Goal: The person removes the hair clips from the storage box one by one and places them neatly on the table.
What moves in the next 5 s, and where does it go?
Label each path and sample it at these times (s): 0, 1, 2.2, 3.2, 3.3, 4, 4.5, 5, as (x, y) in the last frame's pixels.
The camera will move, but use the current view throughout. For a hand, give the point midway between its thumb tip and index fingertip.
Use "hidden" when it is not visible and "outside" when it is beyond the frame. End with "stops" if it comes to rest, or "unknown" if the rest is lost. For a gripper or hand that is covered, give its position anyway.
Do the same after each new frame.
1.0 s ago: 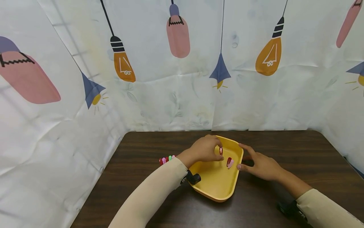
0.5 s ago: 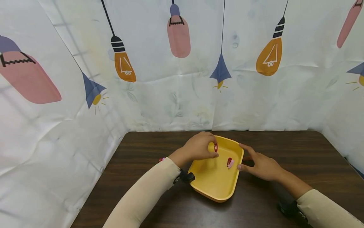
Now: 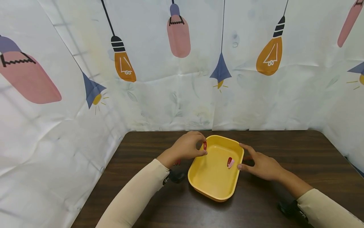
red hair clip: (205, 146) (187, 145) (170, 152) (160, 159) (159, 159) (158, 162) stops
left hand: (201, 149) (183, 148) (165, 155) (155, 161) (155, 162) (153, 165) (152, 159) (158, 152)

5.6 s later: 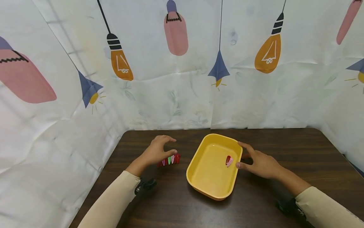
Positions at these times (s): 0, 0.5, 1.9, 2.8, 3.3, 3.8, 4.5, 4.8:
left hand: (170, 148) (181, 147) (215, 146) (223, 155) (226, 159) (227, 164) (227, 167) (226, 168)

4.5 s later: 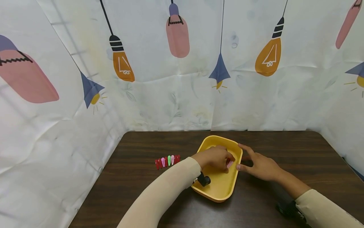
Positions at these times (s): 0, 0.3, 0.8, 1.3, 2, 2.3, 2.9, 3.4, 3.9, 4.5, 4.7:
pink hair clip: (230, 164) (230, 164) (229, 164) (229, 157) (223, 149) (217, 146) (201, 145) (191, 147) (183, 148) (181, 154) (181, 156)
left hand: (227, 169) (226, 170) (226, 169) (226, 161) (221, 152) (214, 149) (199, 147) (188, 149) (179, 150) (177, 156) (177, 158)

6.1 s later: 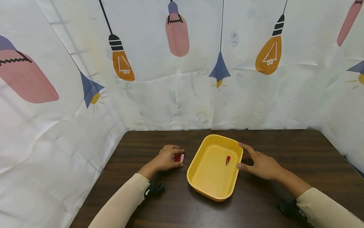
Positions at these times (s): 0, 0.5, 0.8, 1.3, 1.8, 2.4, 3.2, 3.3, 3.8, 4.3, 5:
left hand: (178, 159) (182, 151) (188, 148) (197, 146) (209, 144) (221, 148) (226, 157) (226, 158) (227, 160) (227, 159) (226, 156)

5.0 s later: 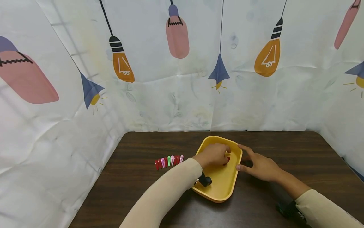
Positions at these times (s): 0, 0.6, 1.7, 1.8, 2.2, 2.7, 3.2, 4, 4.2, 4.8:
red hair clip: (228, 160) (227, 160) (224, 157) (223, 156) (220, 152) (212, 147) (198, 149) (185, 153) (182, 154) (173, 156)
left hand: (226, 158) (224, 164) (221, 161) (221, 161) (218, 157) (209, 150) (196, 150) (181, 155) (178, 156) (169, 158)

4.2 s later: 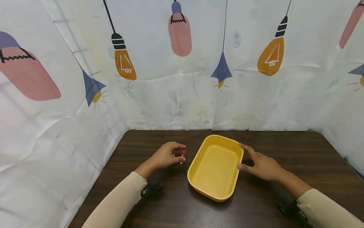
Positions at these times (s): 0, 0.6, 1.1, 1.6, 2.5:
red hair clip: (184, 153) (175, 155) (168, 157) (163, 159) (155, 163)
left hand: (179, 155) (170, 156) (163, 159) (158, 161) (150, 164)

